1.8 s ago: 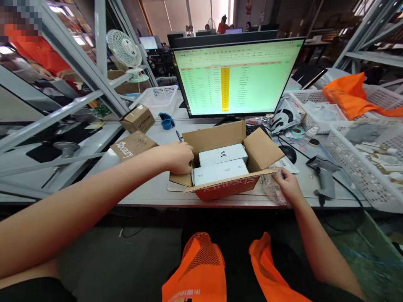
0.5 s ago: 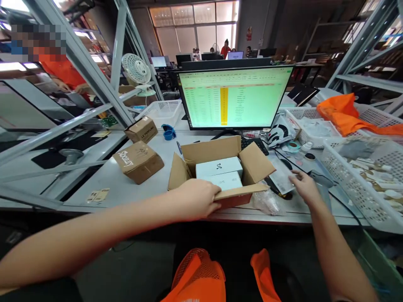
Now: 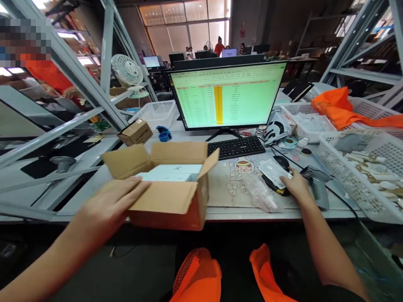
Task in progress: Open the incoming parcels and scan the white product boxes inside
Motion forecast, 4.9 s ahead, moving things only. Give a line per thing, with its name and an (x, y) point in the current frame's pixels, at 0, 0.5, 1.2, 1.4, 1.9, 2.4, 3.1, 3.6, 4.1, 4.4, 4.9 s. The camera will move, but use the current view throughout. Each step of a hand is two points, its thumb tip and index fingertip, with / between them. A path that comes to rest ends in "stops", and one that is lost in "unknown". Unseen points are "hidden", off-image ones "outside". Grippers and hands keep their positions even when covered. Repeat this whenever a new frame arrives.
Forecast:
open brown cardboard carton: (167, 186) (140, 182) stops
printed paper slips: (275, 172) (271, 168) (224, 181) (218, 182) (216, 182) (206, 192) (206, 193) (206, 194) (203, 192) stops
gray barcode scanner: (317, 184) (317, 184) (316, 182) (325, 184) (281, 214) (314, 184) (317, 185) stops
right hand: (281, 176)/(287, 168) (283, 173)/(288, 170) (311, 187)/(322, 190) (307, 191)/(314, 191) (275, 223)/(272, 206) (310, 181)/(321, 186) (244, 153)/(245, 150) (243, 154)/(244, 149) (246, 153)/(249, 148) (246, 152)/(248, 151) (232, 146)/(234, 142)

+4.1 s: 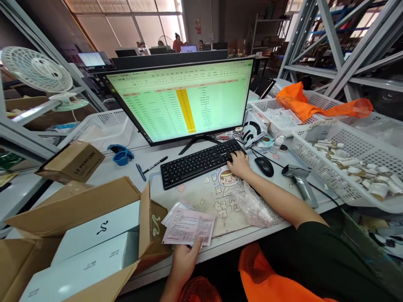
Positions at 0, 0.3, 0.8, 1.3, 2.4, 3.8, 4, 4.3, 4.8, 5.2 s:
crumpled clear plastic wrap: (254, 206) (254, 206) (254, 206) (254, 206) (254, 206) (254, 206) (254, 206) (254, 206) (254, 204) (267, 190)
left hand: (199, 234)/(198, 228) (200, 233)/(198, 227) (200, 234)/(198, 228) (201, 236)/(199, 228) (199, 235)/(197, 225) outside outside/(92, 270) outside/(120, 274) outside (249, 203)/(245, 182)
right hand: (229, 161)/(231, 154) (229, 161)/(231, 158) (212, 156)/(214, 151) (226, 165)/(226, 159) (223, 167)/(221, 158) unknown

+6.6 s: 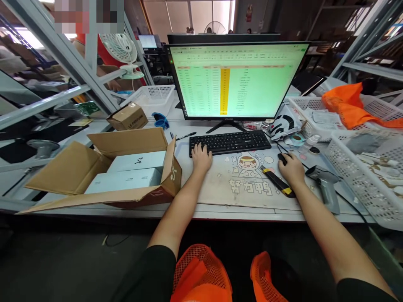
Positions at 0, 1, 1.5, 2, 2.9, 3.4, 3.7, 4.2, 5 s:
right hand: (281, 161)/(282, 154) (282, 160)/(285, 153) (280, 160)/(282, 155) (281, 160)/(283, 155) (285, 161)/(287, 154) (284, 157)/(290, 149) (256, 149)/(256, 144) (250, 146)/(251, 145) (245, 149)/(246, 146)

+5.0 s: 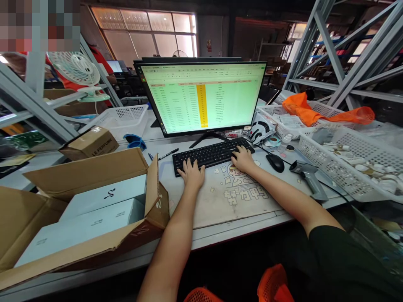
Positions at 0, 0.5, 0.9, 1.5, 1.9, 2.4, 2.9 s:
open brown cardboard carton: (88, 214) (88, 214) (88, 214) (97, 212) (95, 213) (204, 189) (207, 193)
right hand: (232, 157)/(232, 154) (230, 159)/(231, 154) (231, 158)/(232, 151) (234, 153)/(231, 146) (228, 223)/(221, 219) (264, 224)/(255, 158) (193, 228)/(179, 151)

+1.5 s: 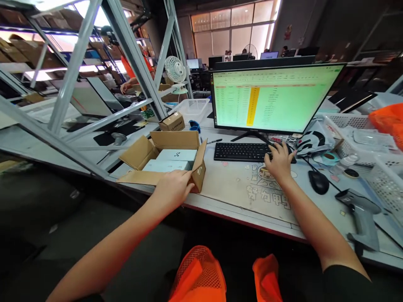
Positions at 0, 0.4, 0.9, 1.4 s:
open brown cardboard carton: (169, 162) (168, 161) (229, 172) (230, 178)
left hand: (189, 182)/(189, 175) (178, 172)/(186, 168) (189, 151)/(188, 147) (192, 181)/(191, 179)
right hand: (266, 155)/(267, 148) (239, 204)/(235, 200) (258, 204)/(277, 162) (214, 188)/(220, 140)

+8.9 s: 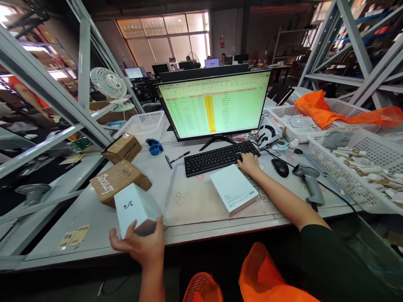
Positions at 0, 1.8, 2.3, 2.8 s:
white product box: (137, 211) hidden hidden (148, 211)

